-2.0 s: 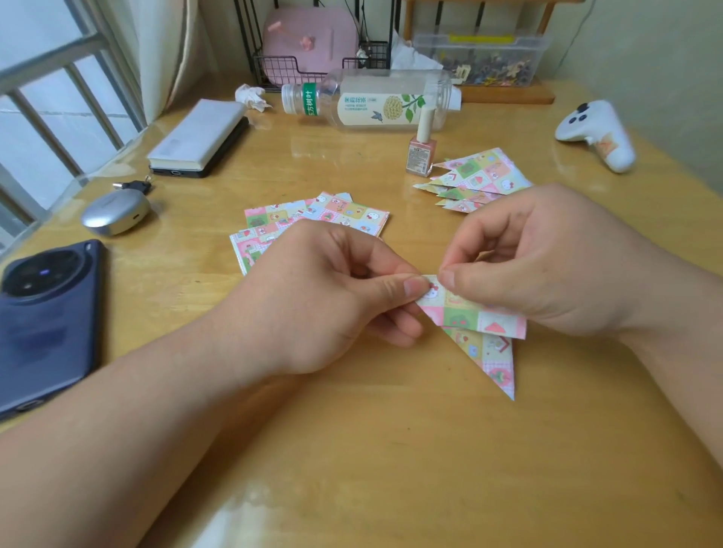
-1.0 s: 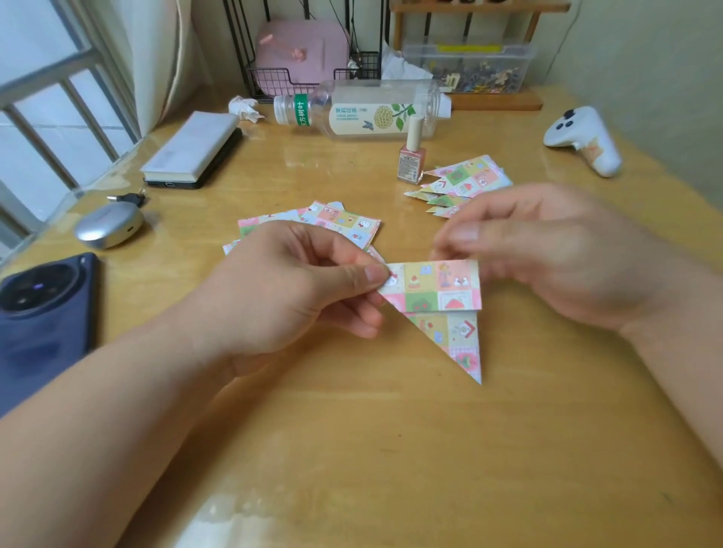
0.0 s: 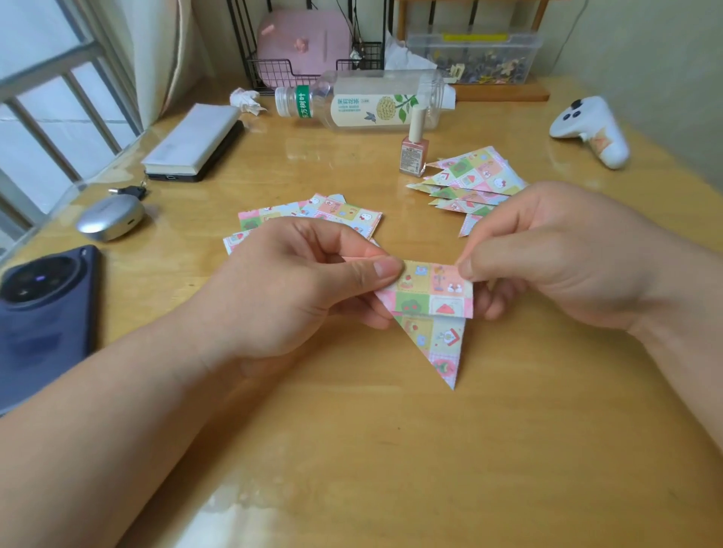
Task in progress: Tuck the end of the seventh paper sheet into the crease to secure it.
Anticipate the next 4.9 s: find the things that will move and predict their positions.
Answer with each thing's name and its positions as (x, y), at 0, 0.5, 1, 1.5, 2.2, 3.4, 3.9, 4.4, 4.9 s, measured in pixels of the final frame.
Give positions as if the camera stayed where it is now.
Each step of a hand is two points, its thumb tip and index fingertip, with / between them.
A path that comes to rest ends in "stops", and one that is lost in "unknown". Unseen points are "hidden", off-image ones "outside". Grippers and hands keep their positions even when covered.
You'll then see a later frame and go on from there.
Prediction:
pastel patterned origami paper: (432, 305) (439, 290) (476, 285) (462, 269) (420, 240) (418, 250) (433, 258) (425, 288) (410, 296)
left hand: (402, 274)/(388, 291) (396, 271)/(402, 288) (420, 305)/(417, 235) (412, 276)/(415, 246) (369, 218)/(377, 251) (373, 236)/(376, 240) (365, 250)/(372, 234) (385, 253)/(382, 237) (393, 242)/(390, 258)
right hand: (460, 281)/(461, 295) (409, 264)/(415, 277) (448, 264)/(460, 284) (421, 240)/(423, 262) (396, 285)/(409, 156) (418, 216)/(440, 160) (442, 217)/(408, 204) (422, 246)/(428, 246) (407, 248)/(416, 257)

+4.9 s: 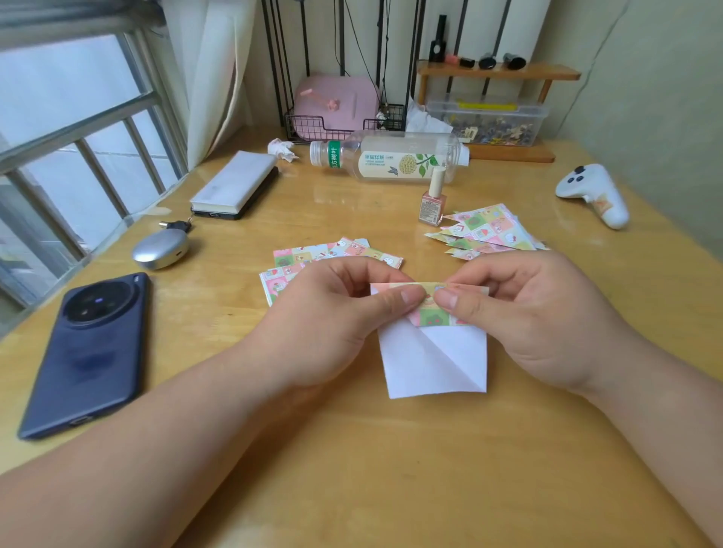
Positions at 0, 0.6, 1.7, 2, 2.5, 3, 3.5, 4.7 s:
pastel patterned origami paper: (433, 339) (437, 354) (468, 352) (472, 344) (472, 340) (452, 299) (456, 293) (438, 254)
left hand: (420, 291)/(415, 304) (425, 298)/(422, 317) (432, 335)/(428, 346) (403, 348)/(408, 351) (437, 328)/(421, 343) (404, 306)/(396, 319) (400, 292)/(407, 300) (399, 264)/(386, 247)
right hand: (431, 297)/(440, 306) (454, 308)/(450, 314) (443, 343)/(454, 339) (448, 342)/(463, 339) (447, 340)/(460, 329) (530, 304)/(467, 213) (466, 328)/(447, 292) (451, 281)/(485, 293)

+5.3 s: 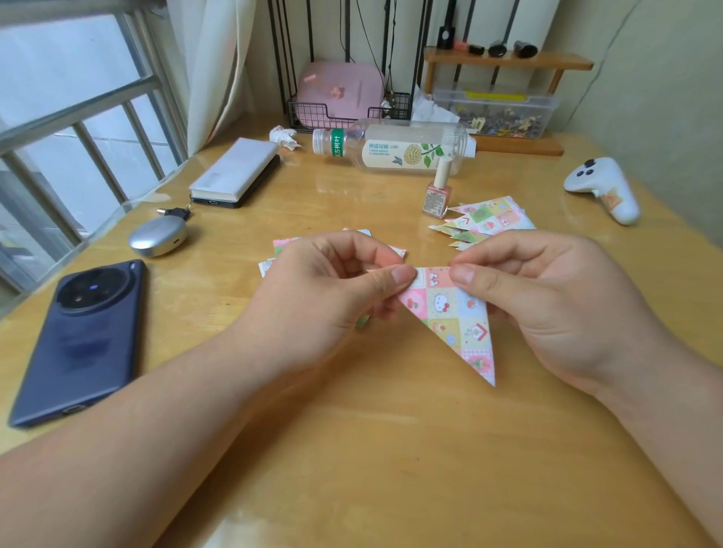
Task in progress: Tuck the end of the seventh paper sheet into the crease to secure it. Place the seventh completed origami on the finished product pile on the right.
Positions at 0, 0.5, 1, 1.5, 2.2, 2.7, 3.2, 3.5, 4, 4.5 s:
pastel patterned origami paper: (452, 308) (454, 331) (440, 342) (432, 326) (411, 321) (419, 357) (412, 394) (416, 385) (438, 345) (481, 332)
left hand: (408, 274)/(399, 278) (433, 296)/(430, 311) (418, 307)/(413, 324) (425, 277)/(411, 299) (423, 276)/(422, 312) (446, 309)/(424, 340) (445, 363)/(411, 383) (448, 347)/(424, 374) (432, 320)/(435, 333) (416, 317)/(420, 331)
right hand: (453, 274)/(453, 269) (432, 302)/(433, 305) (504, 307)/(508, 316) (423, 301)/(432, 325) (421, 295)/(456, 362) (427, 305)/(447, 316) (513, 282)/(506, 283) (431, 333)/(439, 343) (468, 301)/(484, 317) (503, 296)/(526, 297)

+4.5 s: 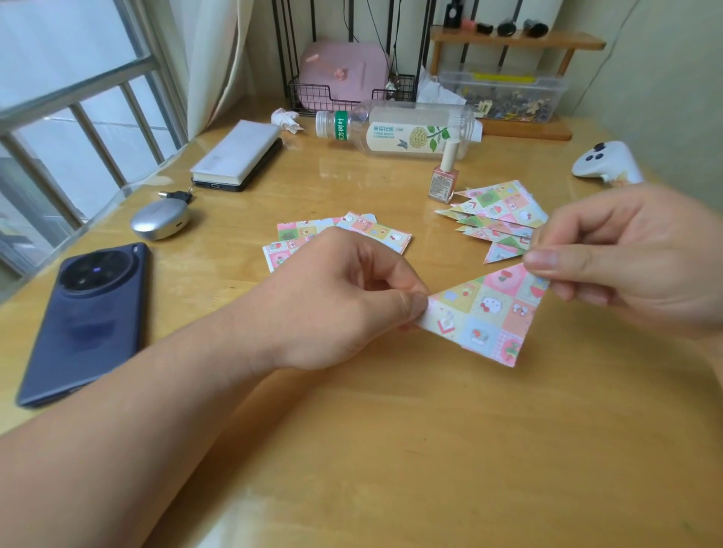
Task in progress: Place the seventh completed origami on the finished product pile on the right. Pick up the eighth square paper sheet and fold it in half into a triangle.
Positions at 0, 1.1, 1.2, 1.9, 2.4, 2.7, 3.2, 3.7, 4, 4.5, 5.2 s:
pastel patterned origami paper: (491, 314) (439, 268) (440, 256) (502, 198) stops
pastel patterned origami paper: (372, 232) (372, 232) (373, 234) (378, 247) (386, 255) (414, 242) (457, 321) (450, 327) (462, 365) (466, 317) (476, 352)
left hand: (425, 298)/(430, 312) (419, 247)/(411, 264) (420, 214)/(410, 252) (399, 276)/(379, 241) (365, 256)/(375, 265) (393, 207)/(403, 237) (427, 287)/(410, 306) (423, 305)/(409, 295) (427, 299)/(413, 299) (410, 307)/(397, 293) (454, 383)/(422, 333)
right hand: (515, 277)/(537, 279) (508, 258)/(489, 255) (518, 242)/(497, 242) (497, 244)/(507, 256) (445, 278)/(444, 273) (452, 243)/(457, 216) (468, 254)/(462, 261) (472, 273)/(479, 279) (465, 297)/(473, 300) (470, 235)/(466, 268) (457, 320)/(457, 305)

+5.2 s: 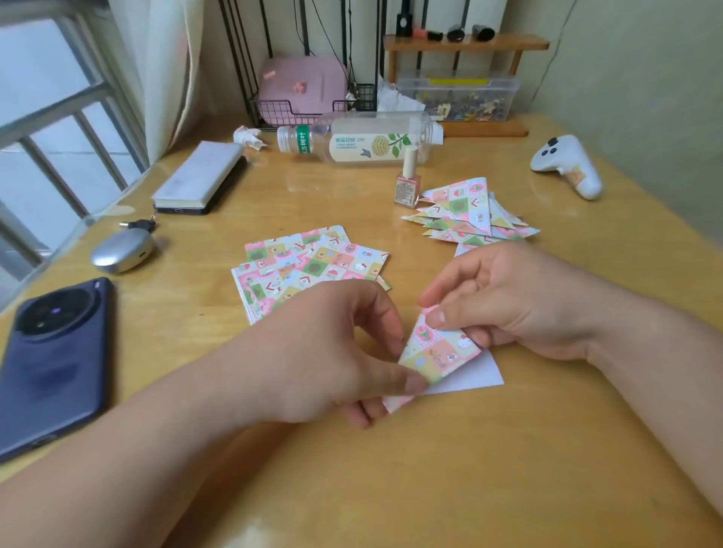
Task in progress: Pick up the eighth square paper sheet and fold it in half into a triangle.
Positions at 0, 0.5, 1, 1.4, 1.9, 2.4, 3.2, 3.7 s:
pastel patterned origami paper: (445, 356) (430, 362) (424, 365) (424, 369) (422, 368) (426, 370) stops
left hand: (425, 390)/(392, 342) (382, 374)/(368, 369) (383, 394)/(366, 379) (388, 376)/(375, 368) (392, 386)/(377, 369) (397, 391)/(377, 377) (388, 405)/(367, 392) (388, 405)/(368, 388)
right hand: (426, 325)/(425, 311) (413, 322)/(431, 313) (424, 354)/(449, 361) (430, 367)/(458, 377) (432, 379)/(455, 380) (434, 376)/(466, 383) (439, 380)/(470, 388) (442, 379)/(472, 385)

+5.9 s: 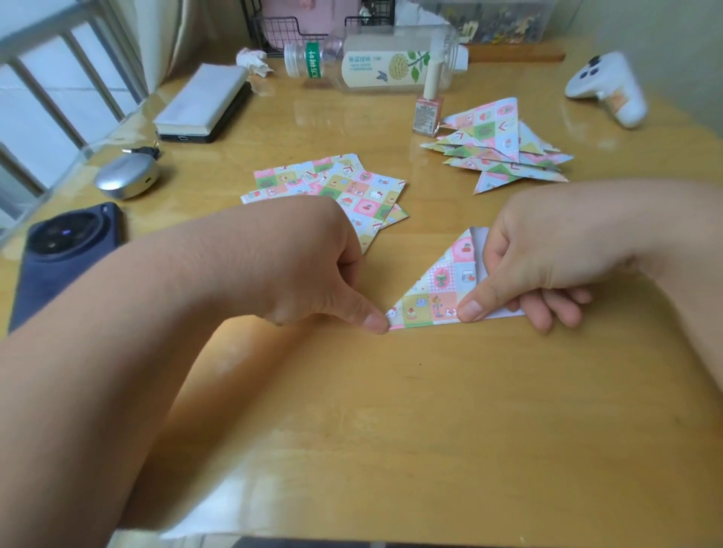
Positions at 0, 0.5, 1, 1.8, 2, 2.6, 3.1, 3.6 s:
right hand: (455, 329)/(512, 305) (457, 320)/(510, 309) (456, 319)/(510, 308) (452, 317)/(507, 309) (456, 317)/(508, 308) (465, 321)/(514, 303) (438, 252)/(431, 222) (442, 264)/(451, 268)

